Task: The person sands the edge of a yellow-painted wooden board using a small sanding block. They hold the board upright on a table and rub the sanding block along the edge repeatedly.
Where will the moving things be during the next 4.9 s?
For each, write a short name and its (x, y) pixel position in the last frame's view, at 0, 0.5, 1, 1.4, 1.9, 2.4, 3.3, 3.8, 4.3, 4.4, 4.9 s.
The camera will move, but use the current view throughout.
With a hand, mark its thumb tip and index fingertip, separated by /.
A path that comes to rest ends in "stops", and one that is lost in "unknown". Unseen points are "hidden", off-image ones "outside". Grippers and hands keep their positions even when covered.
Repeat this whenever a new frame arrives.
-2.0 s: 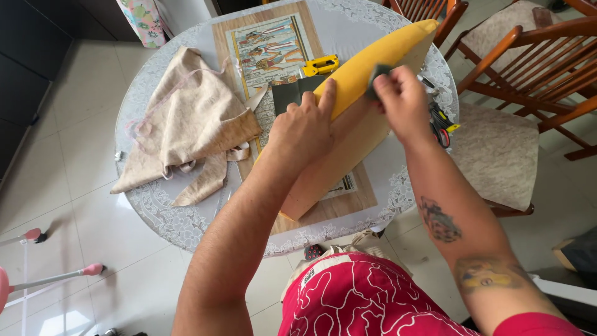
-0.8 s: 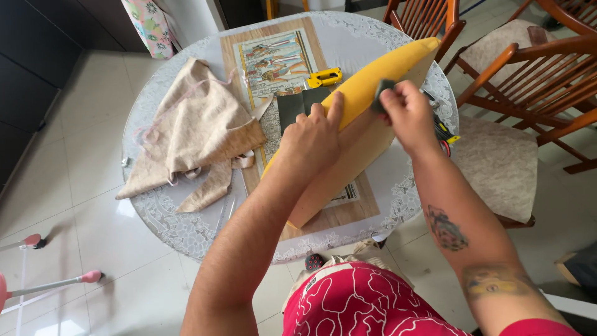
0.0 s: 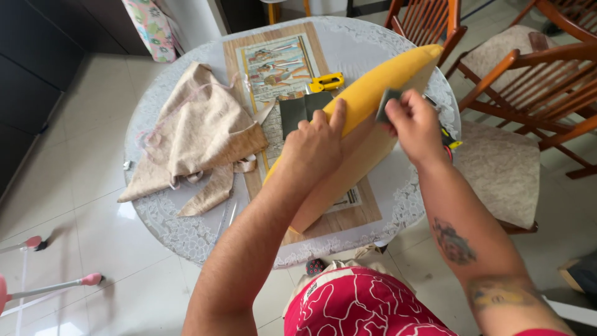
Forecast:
small dark folded sandpaper: (387, 104) (381, 107) (378, 111) (385, 99) (386, 100) (388, 97) (418, 59) (435, 51) (354, 116) (354, 117) (398, 78)
right hand: (387, 102)/(388, 108) (383, 102)/(385, 108) (380, 105)/(382, 110) (384, 101)/(387, 108) (388, 98)/(389, 104) (392, 91)/(393, 98) (420, 55)/(418, 64) (439, 46)/(433, 57) (356, 114)/(357, 120) (356, 114)/(357, 120) (402, 74)/(398, 82)

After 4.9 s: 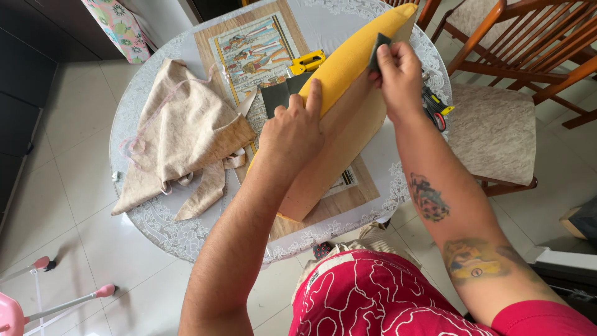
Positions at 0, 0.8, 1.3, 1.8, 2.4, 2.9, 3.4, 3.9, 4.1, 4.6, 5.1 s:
small dark folded sandpaper: (379, 51) (410, 11) (400, 30) (365, 73) (400, 26) (417, 8) (418, 25) (362, 80) (378, 60) (407, 19) (437, 1)
right hand: (382, 46)/(380, 55) (417, 1)/(412, 14) (410, 24)/(405, 35) (368, 68)/(366, 79) (408, 18)/(402, 33) outside/(419, 13) (428, 21)/(421, 32) (364, 75)/(363, 84) (382, 56)/(378, 65) (413, 10)/(408, 25) outside/(440, 6)

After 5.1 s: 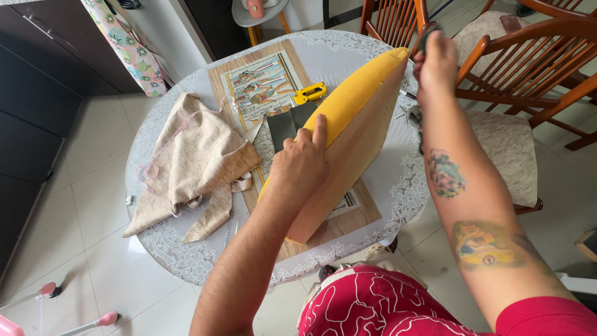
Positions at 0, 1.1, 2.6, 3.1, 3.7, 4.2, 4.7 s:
yellow-edged wooden board: (336, 142) (338, 140) (340, 141) (342, 139) (343, 132) (336, 136) (340, 136)
small dark folded sandpaper: (426, 38) (392, 100) (347, 132) (395, 85) (423, 92) (353, 139) (362, 135)
left hand: (319, 159)/(317, 115) (315, 154)/(316, 116) (325, 157)/(320, 115) (321, 157)/(319, 117) (306, 203)/(286, 151) (302, 200)/(287, 165) (305, 201)/(290, 167)
right hand: (437, 31)/(429, 42) (393, 100)/(396, 88) (351, 135)/(358, 119) (396, 88)/(407, 73) (427, 95)/(435, 76) (351, 147)/(355, 123) (354, 145)/(362, 120)

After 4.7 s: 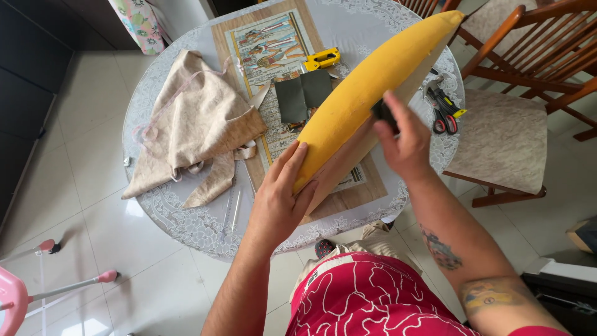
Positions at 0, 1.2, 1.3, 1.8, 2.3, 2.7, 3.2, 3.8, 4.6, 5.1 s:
yellow-edged wooden board: (362, 113) (363, 110) (362, 110) (364, 110) (362, 112) (364, 112) (362, 110) (359, 110) (346, 111) (348, 115)
small dark folded sandpaper: (384, 114) (382, 123) (377, 130) (376, 130) (390, 112) (403, 99) (371, 131) (349, 149) (372, 115) (445, 22)
left hand: (315, 182)/(303, 144) (315, 181)/(302, 142) (314, 182)/(302, 143) (314, 182)/(303, 144) (314, 183)/(303, 145) (315, 183)/(302, 145) (315, 183)/(302, 143) (311, 182)/(299, 142) (316, 189)/(281, 133) (305, 180)/(285, 137)
right hand: (373, 125)/(387, 97) (368, 135)/(381, 107) (367, 133)/(382, 104) (368, 133)/(382, 103) (384, 117)/(398, 87) (394, 106)/(408, 79) (361, 140)/(374, 110) (340, 160)/(349, 130) (370, 127)/(380, 102) (444, 37)/(453, 12)

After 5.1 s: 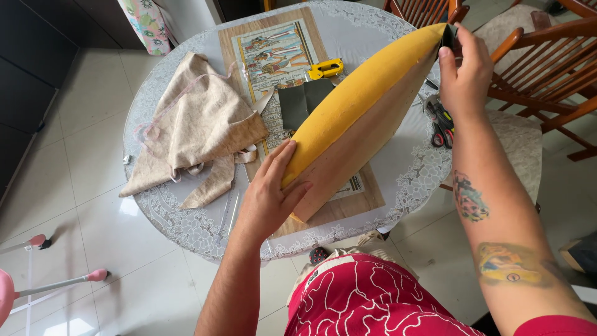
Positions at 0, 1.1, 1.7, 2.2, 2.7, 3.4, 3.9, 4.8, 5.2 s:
small dark folded sandpaper: (449, 39) (406, 79) (370, 111) (346, 133) (343, 141) (305, 178) (289, 195) (333, 139) (299, 189)
left hand: (311, 185)/(293, 141) (309, 184)/(297, 144) (306, 184)/(293, 146) (306, 184)/(293, 145) (323, 209)/(292, 148) (281, 191)/(297, 144) (266, 187)/(295, 144) (299, 174)/(302, 144) (276, 185)/(298, 149)
right hand: (448, 53)/(457, 30) (405, 93)/(409, 72) (371, 124)/(371, 102) (350, 146)/(346, 125) (345, 155)/(342, 133) (321, 189)/(313, 166) (289, 201)/(283, 182) (333, 143)/(336, 124) (302, 195)/(308, 181)

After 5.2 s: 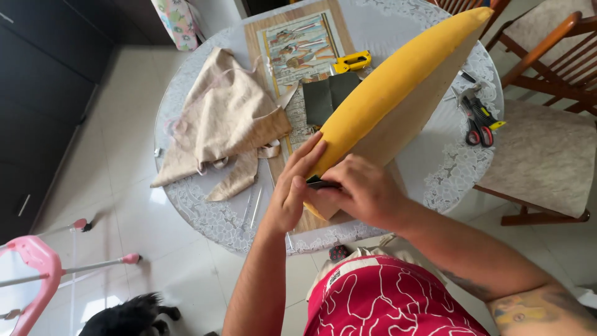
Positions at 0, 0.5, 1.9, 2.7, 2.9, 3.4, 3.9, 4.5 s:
yellow-edged wooden board: (388, 112) (389, 115) (379, 124) (381, 123) (382, 125) (382, 126) stops
small dark folded sandpaper: (322, 183) (372, 133) (382, 104) (435, 63) (442, 58) (472, 39) (512, 22) outside
left hand: (300, 177)/(323, 143) (322, 179)/(325, 148) (330, 185)/(332, 152) (332, 183)/(334, 151) (332, 183)/(334, 151) (331, 184)/(334, 153) (328, 185)/(330, 152) (316, 183)/(320, 150)
right hand: (325, 190)/(331, 176) (370, 139)/(384, 130) (384, 105)/(392, 94) (436, 63)/(448, 53) (444, 56)/(458, 48) (475, 38)/(489, 33) (517, 21)/(525, 15) outside

